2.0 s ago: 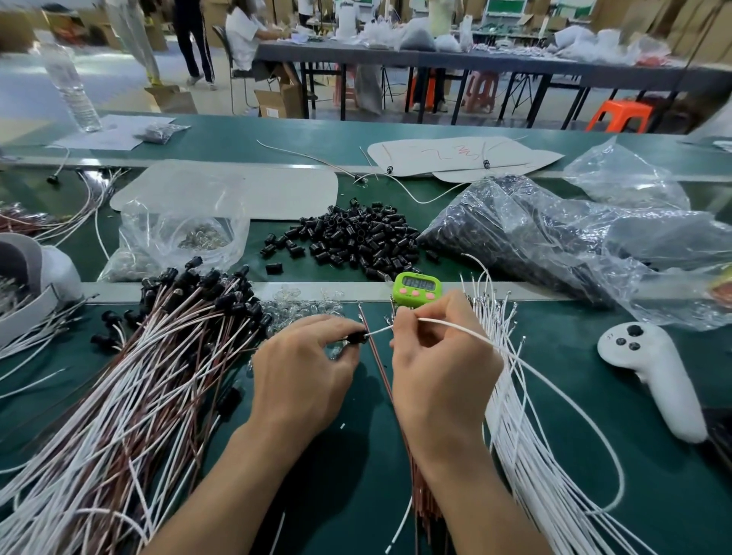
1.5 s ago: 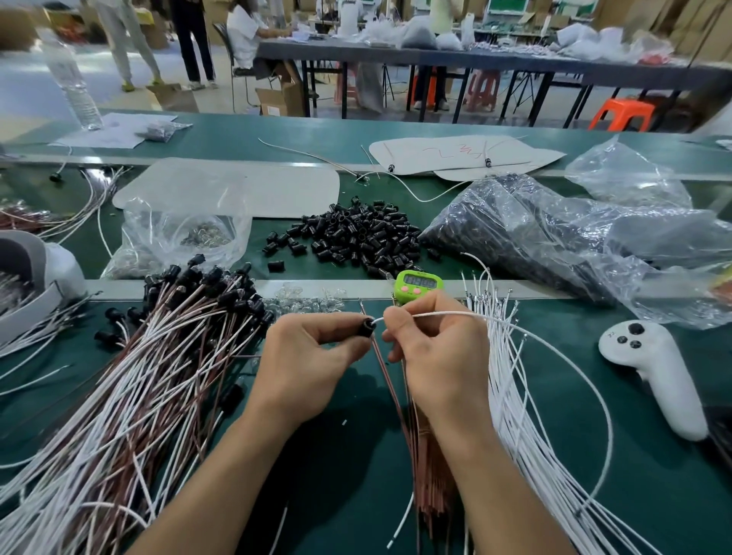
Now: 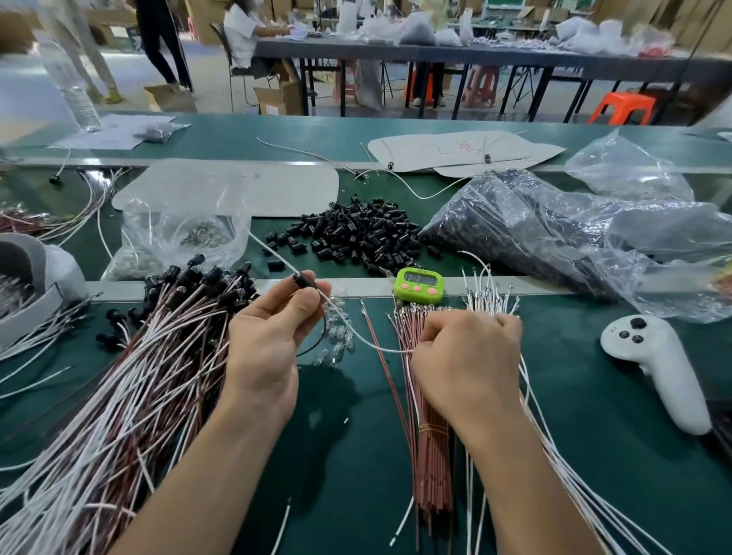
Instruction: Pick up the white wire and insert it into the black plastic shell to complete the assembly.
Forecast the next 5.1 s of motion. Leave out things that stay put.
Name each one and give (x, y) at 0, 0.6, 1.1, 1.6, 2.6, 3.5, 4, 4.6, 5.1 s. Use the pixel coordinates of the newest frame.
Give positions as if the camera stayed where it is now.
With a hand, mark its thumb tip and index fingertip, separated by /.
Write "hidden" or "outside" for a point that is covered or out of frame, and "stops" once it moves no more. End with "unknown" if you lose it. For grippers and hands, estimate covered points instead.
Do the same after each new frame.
black plastic shell: (304, 280) (364, 316) (368, 317) (368, 313) (282, 278) (361, 307) (350, 299) (362, 311) (363, 311)
white wire: (364, 340) (368, 274) (359, 326) (373, 300) (374, 311) (462, 372) (466, 371) (475, 384) (473, 379)
left hand: (315, 293)/(318, 279) (369, 334)/(368, 305) (372, 333)/(373, 309) (369, 331)/(372, 308) (293, 291)/(291, 273) (367, 325)/(368, 300) (364, 318)/(358, 293) (370, 331)/(368, 304) (368, 328)/(370, 300)
right hand: (434, 347)/(420, 355) (357, 331)/(359, 329) (366, 332)/(373, 340) (369, 328)/(367, 337) (432, 337)/(408, 337) (361, 325)/(357, 340) (364, 330)/(373, 356) (362, 328)/(361, 322) (359, 326)/(357, 327)

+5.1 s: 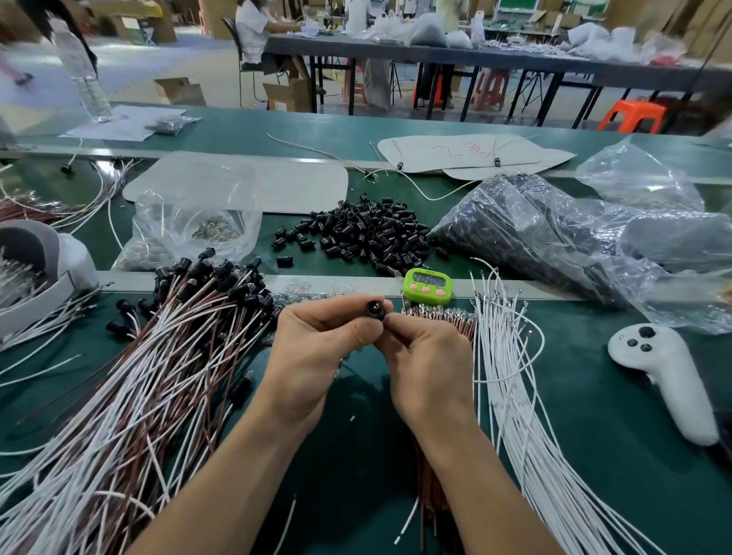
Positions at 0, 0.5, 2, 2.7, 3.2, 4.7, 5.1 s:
black plastic shell: (375, 309) (377, 311) (374, 304) (306, 275) (351, 306) (368, 329) (370, 333)
white wire: (483, 381) (481, 377) (473, 376) (367, 375) (370, 385) (394, 383) (395, 384)
red wire: hidden hidden hidden (317, 359) (331, 356) hidden hidden
left hand: (380, 326)/(383, 299) (381, 327)/(385, 301) (381, 325)/(382, 306) (312, 280)/(322, 276) (354, 323)/(359, 301) (372, 346)/(383, 318) (374, 349)/(384, 319)
right hand: (369, 324)/(367, 325) (369, 329)/(363, 332) (357, 331)/(357, 333) (349, 329)/(349, 318) (378, 333)/(368, 333) (378, 324)/(378, 320) (381, 334)/(379, 329)

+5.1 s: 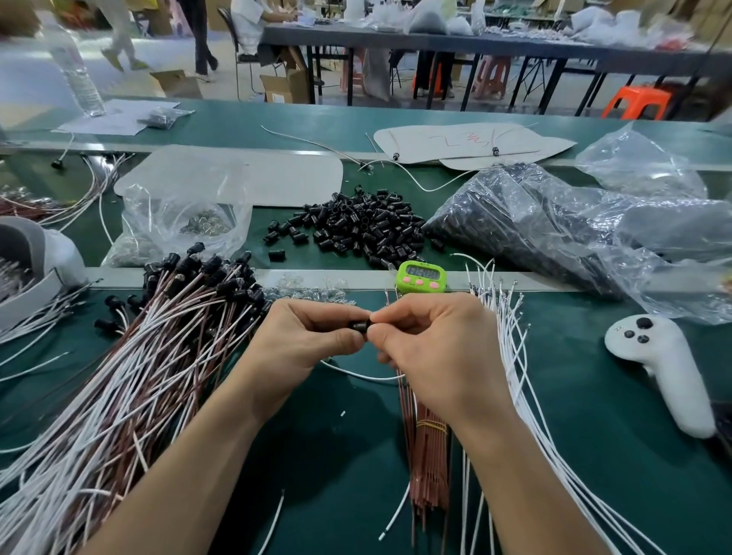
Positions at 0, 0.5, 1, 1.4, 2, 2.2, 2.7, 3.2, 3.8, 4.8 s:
black plastic shell: (360, 327) (359, 323) (363, 323) (357, 313) (363, 324) (364, 327) (371, 333) (369, 332) (361, 329) (269, 248)
white wire: (385, 379) (384, 378) (389, 379) (392, 385) (388, 385) (384, 386) (384, 400) (382, 402) (375, 407) (317, 330)
left hand: (364, 343)/(375, 314) (362, 340)/(373, 311) (365, 330)/(378, 317) (358, 331)/(365, 313) (363, 338)/(378, 312) (364, 342)/(379, 314) (378, 350)/(387, 327) (374, 345)/(382, 320) (365, 346)/(379, 326) (283, 248)/(291, 241)
right hand: (372, 328)/(369, 323) (366, 321)/(365, 312) (371, 321)/(371, 317) (380, 308)/(375, 303) (379, 318)/(372, 313) (380, 319)/(371, 319) (379, 335)/(377, 314) (373, 325)/(350, 308) (363, 326)/(345, 307) (312, 336)/(310, 349)

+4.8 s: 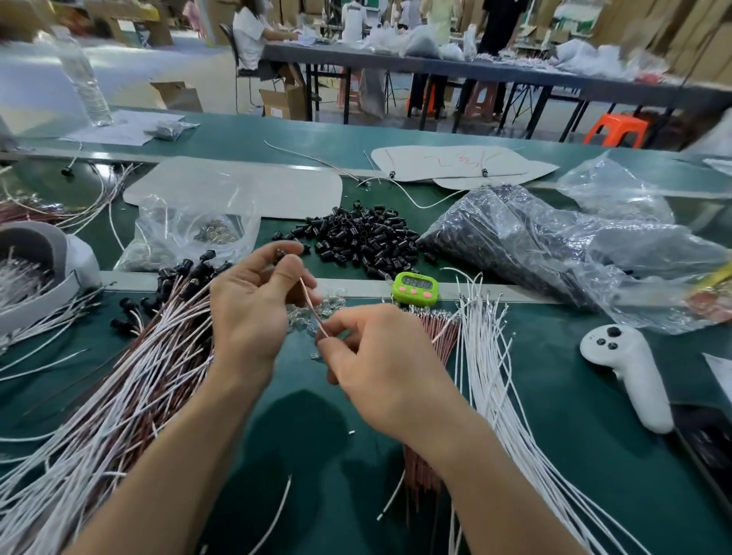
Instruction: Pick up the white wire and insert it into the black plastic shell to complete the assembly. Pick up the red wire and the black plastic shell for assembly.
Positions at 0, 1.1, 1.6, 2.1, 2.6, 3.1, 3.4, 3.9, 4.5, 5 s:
black plastic shell: (281, 257) (174, 271) hidden hidden hidden hidden hidden hidden hidden hidden
white wire: (324, 332) (132, 497) hidden hidden hidden hidden hidden hidden hidden hidden
red wire: (319, 326) (128, 468) hidden hidden hidden hidden hidden hidden hidden hidden
black plastic shell: hidden hidden hidden hidden hidden (357, 254) (342, 308) (331, 339) (341, 344) (349, 349)
left hand: (294, 257)/(302, 252) (189, 253)/(184, 250) (235, 273)/(220, 245) (340, 314)/(347, 302) (341, 306)/(345, 294) (324, 279)/(320, 256) (345, 321)/(358, 304) (355, 337)/(334, 343) (329, 319)/(329, 327) (360, 355)/(361, 348)
right hand: (320, 337)/(318, 348) (127, 476)/(117, 488) (342, 341)/(341, 340) (392, 296)/(375, 280) (381, 265)/(376, 261) (351, 252)/(348, 259) (360, 305)/(352, 321) (401, 365)/(408, 357) (405, 355)/(407, 365) (391, 302)/(388, 306)

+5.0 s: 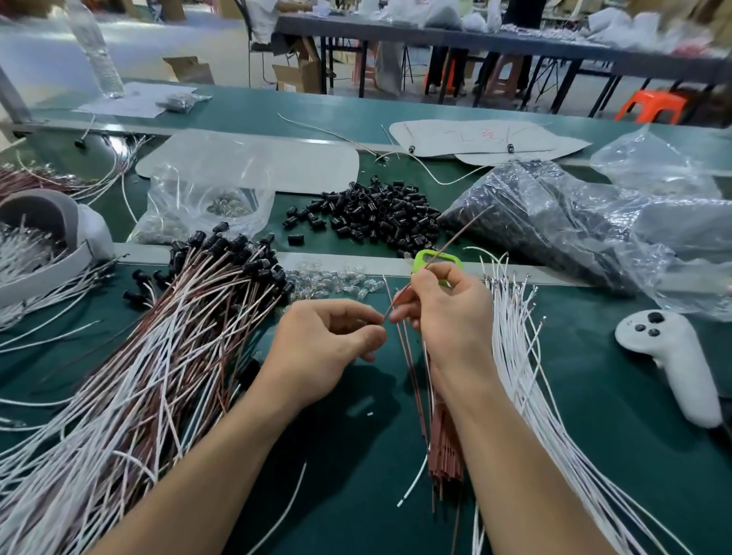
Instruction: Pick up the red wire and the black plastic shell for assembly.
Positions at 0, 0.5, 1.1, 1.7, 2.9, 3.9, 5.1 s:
black plastic shell: (368, 327) (354, 324) (361, 326) (359, 319) (367, 317) (443, 279) (386, 325)
red wire: (440, 253) (448, 262) (457, 263) (471, 271) (476, 289) (381, 290) (361, 397)
left hand: (380, 334)/(382, 326) (375, 337)/(369, 311) (380, 331)/(376, 317) (382, 330)/(372, 304) (377, 323)/(375, 303) (317, 297)/(336, 276) (389, 348)/(386, 345)
right hand: (414, 280)/(411, 283) (413, 274)/(415, 280) (405, 284)/(406, 290) (404, 286)/(406, 293) (386, 307)/(383, 310) (451, 278)/(448, 273) (387, 303)/(384, 302)

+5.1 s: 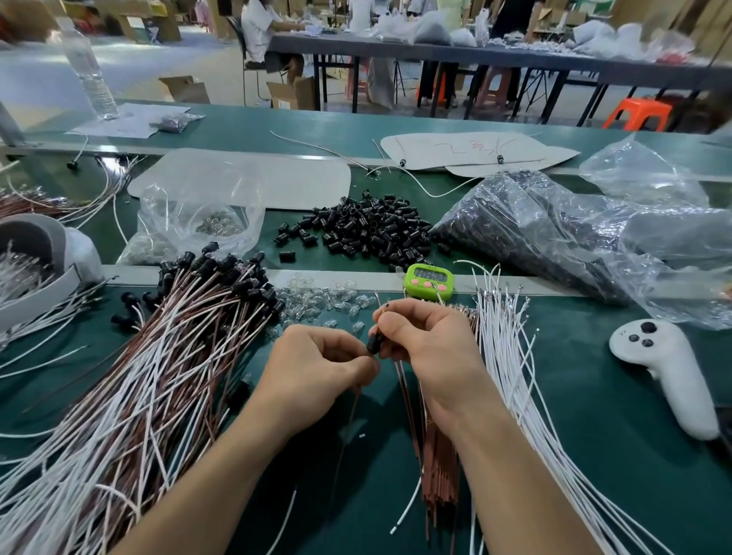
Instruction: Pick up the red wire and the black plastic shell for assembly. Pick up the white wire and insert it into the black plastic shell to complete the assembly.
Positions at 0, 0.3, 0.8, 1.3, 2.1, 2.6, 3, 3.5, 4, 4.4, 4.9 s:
black plastic shell: (375, 342) (378, 342) (364, 332) (373, 343) (364, 340) (369, 341) (368, 337) (368, 330) (337, 309) (334, 308) (364, 339)
red wire: (351, 418) (358, 431) (357, 444) (353, 450) (327, 458) (332, 456) (335, 451) (353, 455) (341, 430) (324, 429) (314, 456)
white wire: hidden hidden hidden hidden hidden (494, 332) (456, 265) (383, 321) (325, 409) (395, 311) (457, 291)
left hand: (379, 366)/(375, 363) (383, 355)/(383, 351) (370, 348)/(372, 339) (382, 356)/(377, 338) (368, 352)/(367, 343) (374, 356)/(367, 346) (376, 352)/(368, 344) (373, 338)/(388, 337) (346, 318)/(348, 316) (356, 323)/(341, 316) (372, 355)/(368, 336)
right hand: (376, 320)/(372, 319) (377, 319)/(371, 317) (368, 332)/(362, 327) (370, 322)/(370, 316) (421, 306)/(419, 317) (498, 315)/(492, 333) (453, 209)/(446, 213) (382, 248)/(378, 252) (350, 363)/(379, 403) (360, 333)/(359, 346) (444, 273)/(437, 278)

